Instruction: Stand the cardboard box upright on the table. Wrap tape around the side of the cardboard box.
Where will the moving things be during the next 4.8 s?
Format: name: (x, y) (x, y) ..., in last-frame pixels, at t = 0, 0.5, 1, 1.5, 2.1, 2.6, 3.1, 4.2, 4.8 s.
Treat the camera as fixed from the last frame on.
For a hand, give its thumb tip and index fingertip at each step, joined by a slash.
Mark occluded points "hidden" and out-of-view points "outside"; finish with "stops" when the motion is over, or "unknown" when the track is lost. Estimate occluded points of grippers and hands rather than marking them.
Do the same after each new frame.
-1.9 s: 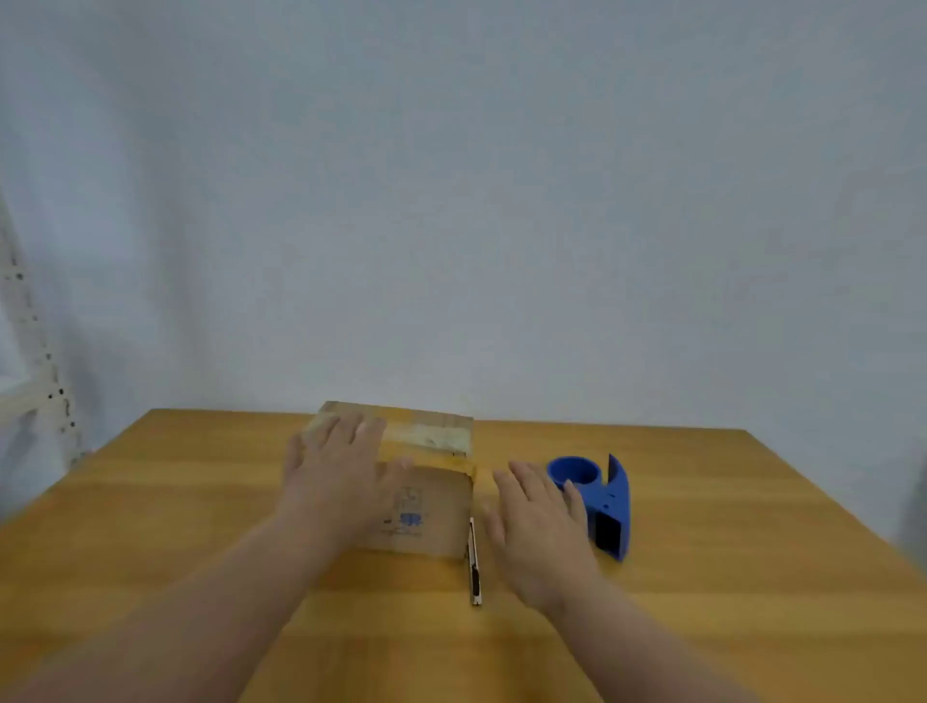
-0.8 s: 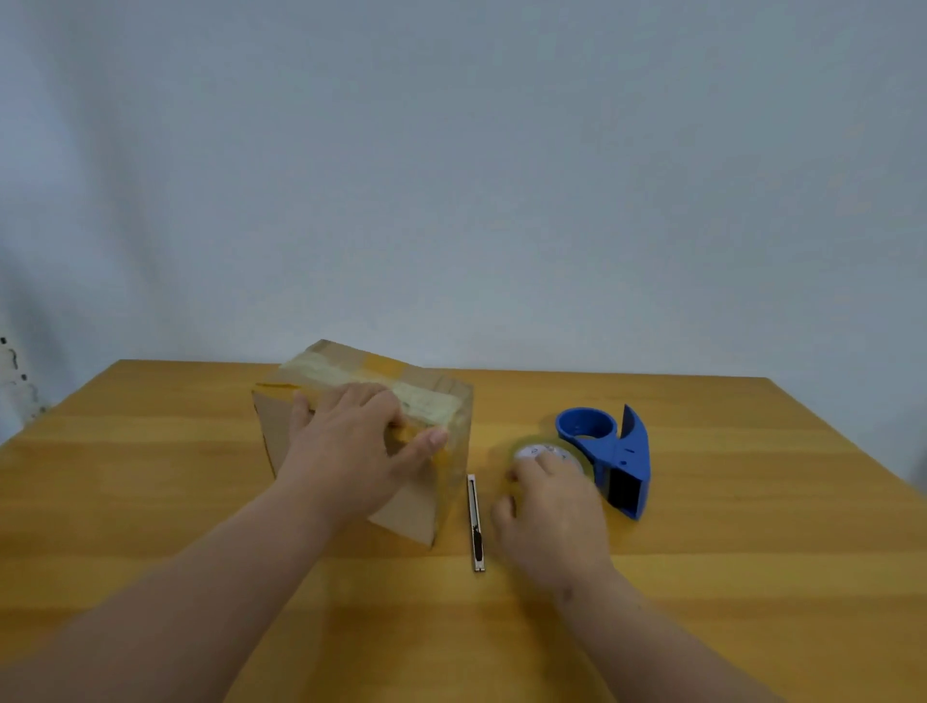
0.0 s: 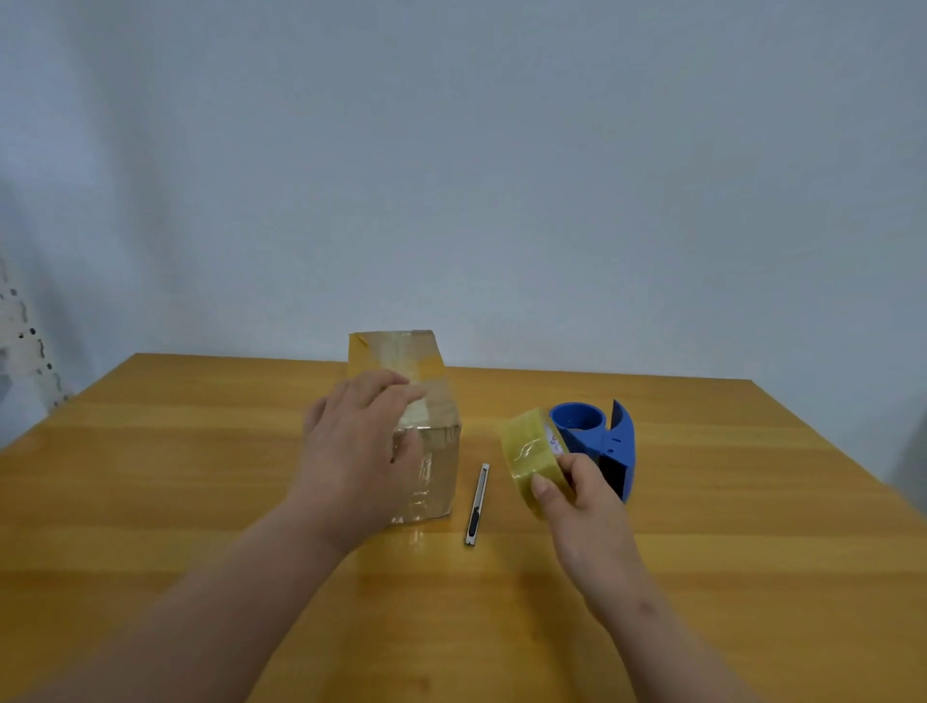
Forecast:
roll of clear yellowish tape: (535, 457) (498, 549) (419, 564) (411, 551) (421, 512) (415, 516) (411, 528) (404, 606) (407, 584)
left hand: (410, 429)/(423, 388) (483, 521)/(490, 506) (404, 468)/(396, 486) (407, 383)/(391, 402) (407, 377)/(400, 380) (408, 387)/(403, 387) (390, 361)/(410, 370) (424, 461)/(422, 399) (422, 478)/(417, 393)
right hand: (536, 474)/(533, 470) (481, 546)/(484, 550) (402, 599)/(402, 573) (422, 496)/(433, 477) (407, 470)/(434, 448) (399, 478)/(423, 459) (396, 488)/(418, 473) (400, 510)/(431, 507) (407, 549)/(425, 511)

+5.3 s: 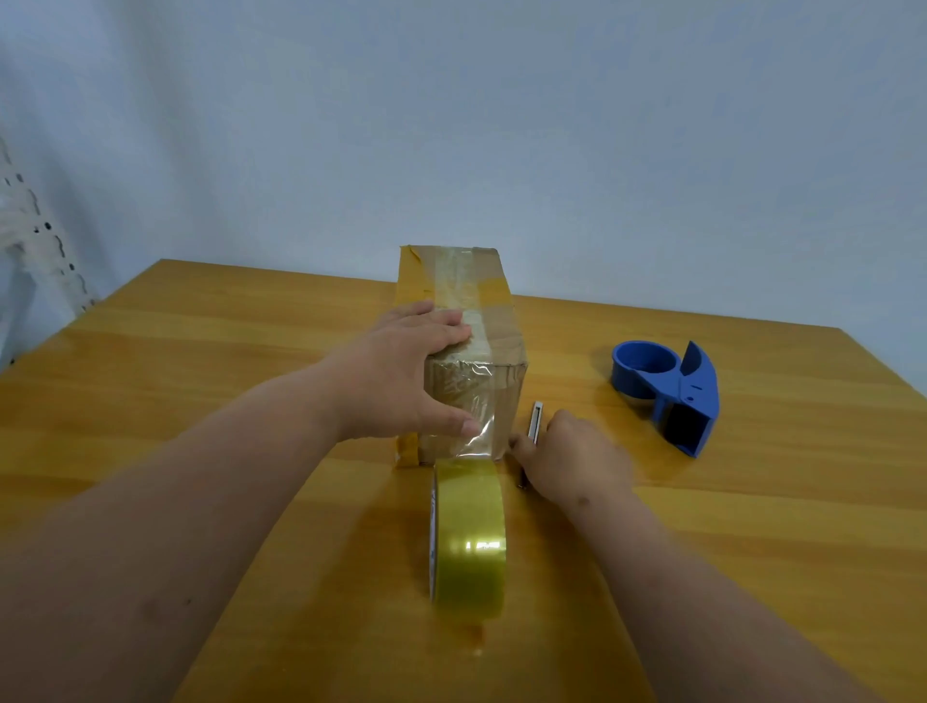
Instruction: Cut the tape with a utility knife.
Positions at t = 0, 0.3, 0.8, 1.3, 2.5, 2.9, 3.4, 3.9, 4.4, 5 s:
silver utility knife: (533, 432) (554, 431) (568, 414) (550, 417) (557, 408) (547, 407) (556, 418) (552, 403) (520, 401) (502, 401)
left hand: (482, 429)/(475, 318) (489, 421)/(477, 319) (472, 435)/(472, 313) (478, 418)/(471, 310) (483, 411)/(474, 314) (485, 408)/(474, 316) (481, 418)/(473, 314) (450, 374)/(475, 316) (463, 449)/(469, 320) (474, 458)/(471, 321)
right hand: (513, 427)/(548, 444) (565, 450)/(561, 454) (567, 428)/(555, 447) (554, 440)/(536, 428) (563, 444)/(532, 421) (553, 442)/(521, 422) (563, 421)/(544, 444) (574, 419)/(554, 411) (562, 407)/(560, 419) (557, 404)/(550, 424)

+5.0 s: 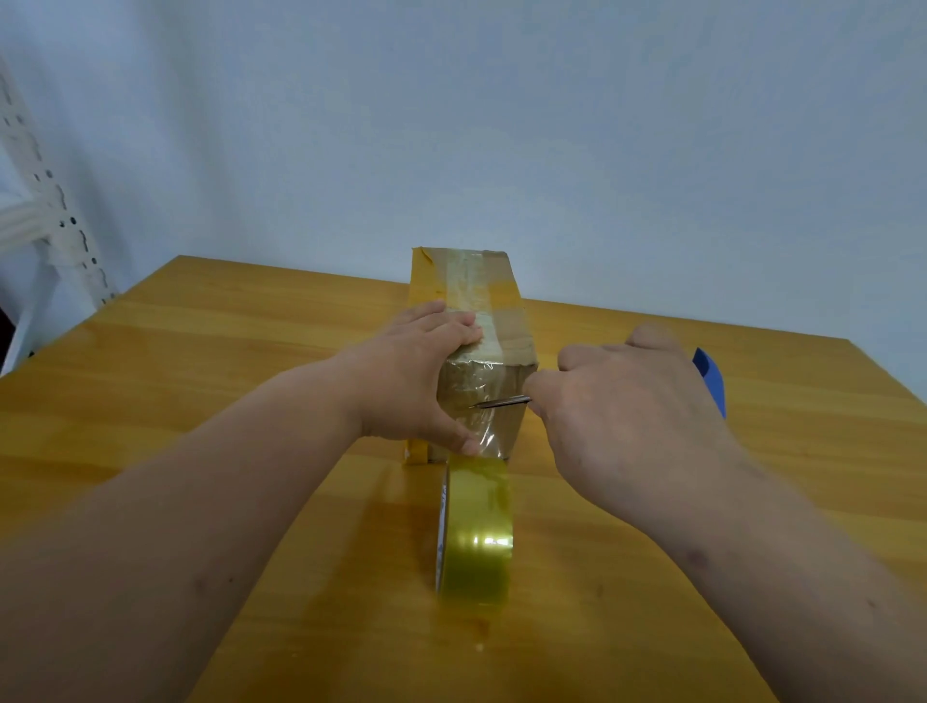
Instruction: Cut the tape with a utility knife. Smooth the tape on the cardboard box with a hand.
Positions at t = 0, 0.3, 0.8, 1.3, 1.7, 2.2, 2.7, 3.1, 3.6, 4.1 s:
silver utility knife: (514, 400) (510, 401) (512, 400) (539, 406) (583, 433) (565, 490) stops
left hand: (483, 456)/(483, 323) (480, 456)/(480, 324) (481, 457)/(482, 324) (483, 455)/(482, 324) (479, 460)/(482, 323) (479, 374)/(484, 321) (466, 343)/(477, 305) (482, 368)/(470, 338) (472, 399)/(468, 336) (468, 398)/(469, 331)
right hand: (566, 405)/(559, 424) (570, 385)/(561, 412) (563, 386)/(560, 415) (593, 398)/(578, 411) (619, 423)/(617, 436) (588, 478)/(582, 482) (512, 342)/(517, 299) (481, 369)/(484, 325) (483, 395)/(489, 321) (496, 393)/(492, 323)

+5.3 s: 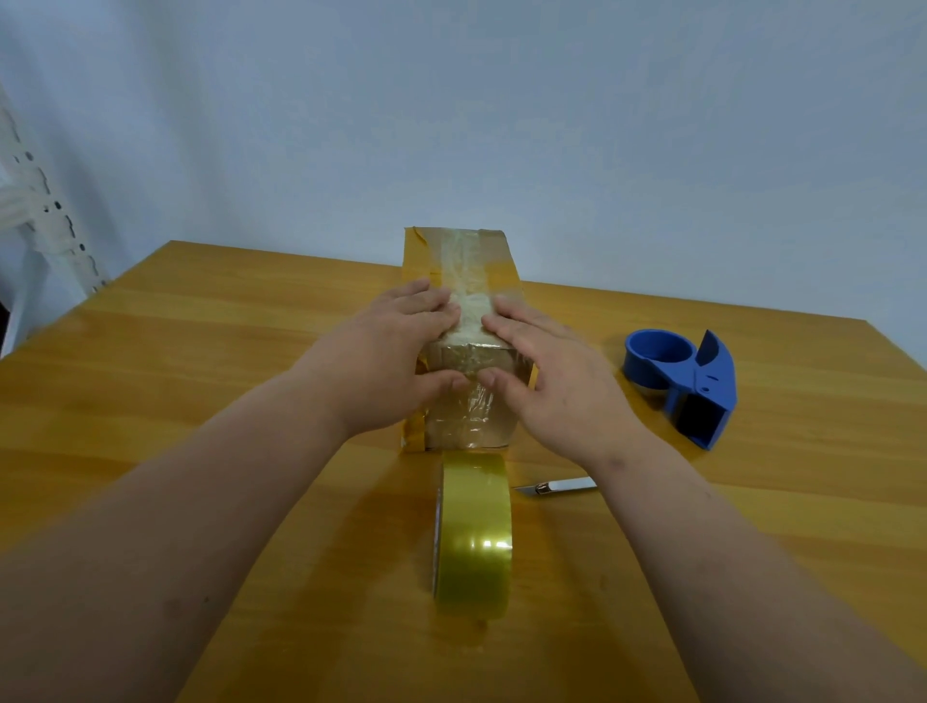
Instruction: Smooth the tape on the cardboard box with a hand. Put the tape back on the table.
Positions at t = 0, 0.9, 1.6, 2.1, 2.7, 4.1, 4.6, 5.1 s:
roll of clear yellowish tape: (472, 535) (472, 535) (472, 535) (462, 522) (470, 515) (489, 527) (496, 540) (494, 532)
left hand: (471, 372)/(463, 290) (444, 364)/(450, 278) (403, 407)/(394, 425) (463, 573)/(478, 487) (481, 521)/(487, 440) (494, 429)/(481, 460) (498, 454)/(557, 362) (491, 447)/(499, 364)
right hand: (480, 369)/(483, 308) (522, 355)/(501, 294) (526, 442)/(515, 502) (456, 593)/(442, 545) (461, 583)/(447, 548) (510, 498)/(526, 443) (530, 442)/(532, 466) (528, 444)/(561, 407)

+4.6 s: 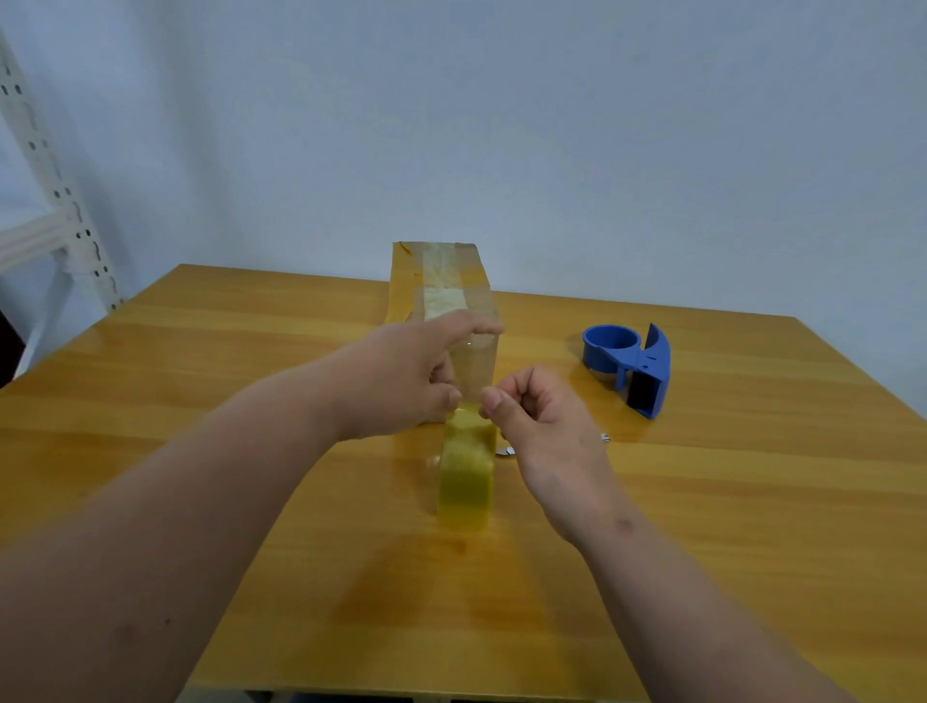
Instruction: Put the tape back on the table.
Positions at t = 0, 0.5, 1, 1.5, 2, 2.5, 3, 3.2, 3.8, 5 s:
roll of clear yellowish tape: (466, 467) (465, 463) (467, 461) (471, 453) (474, 459) (468, 460) (465, 457) (471, 447) (474, 451) (468, 467)
left hand: (464, 395)/(505, 325) (459, 392)/(464, 332) (463, 386)/(448, 321) (452, 368)/(442, 308) (481, 402)/(477, 383) (471, 387)/(465, 402) (483, 412)/(473, 338) (493, 418)/(479, 374) (477, 416)/(486, 419) (449, 422)/(473, 411)
right hand: (487, 383)/(491, 405) (487, 387)/(510, 358) (483, 398)/(478, 368) (487, 387)/(480, 387) (486, 387)/(482, 387) (476, 389)/(487, 406) (495, 371)/(489, 395) (505, 362)/(490, 370) (472, 409)/(492, 391) (482, 414)/(474, 411)

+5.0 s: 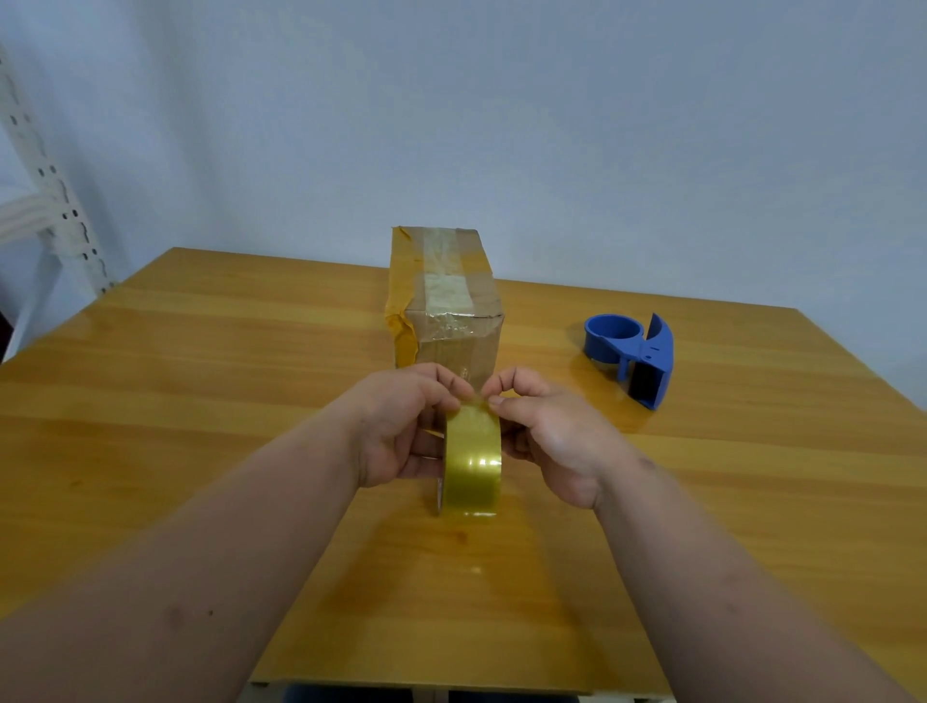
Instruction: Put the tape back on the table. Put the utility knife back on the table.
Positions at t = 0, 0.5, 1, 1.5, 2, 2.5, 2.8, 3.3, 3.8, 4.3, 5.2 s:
roll of clear yellowish tape: (471, 458) (469, 462) (471, 454) (506, 422) (532, 359) (554, 363) stops
silver utility knife: (517, 445) (517, 445) (517, 445) (517, 445) (517, 445) (531, 400) (550, 414) (581, 400) (578, 391) (561, 398) (542, 433)
left hand: (451, 412)/(476, 402) (478, 403)/(480, 405) (472, 399)/(480, 398) (447, 367)/(451, 384) (447, 376)/(437, 362) (435, 385)/(437, 370) (432, 392)/(432, 383) (437, 396)/(440, 397) (444, 403)/(446, 413) (440, 402)/(441, 412) (437, 390)/(435, 397)
right hand: (485, 404)/(477, 401) (469, 398)/(487, 402) (472, 393)/(478, 396) (497, 404)/(515, 353) (538, 379)/(529, 338) (544, 419)/(540, 403) (562, 434)/(547, 431) (561, 413)/(538, 418) (534, 390)/(523, 412) (535, 424)/(509, 417) (548, 430)/(540, 426)

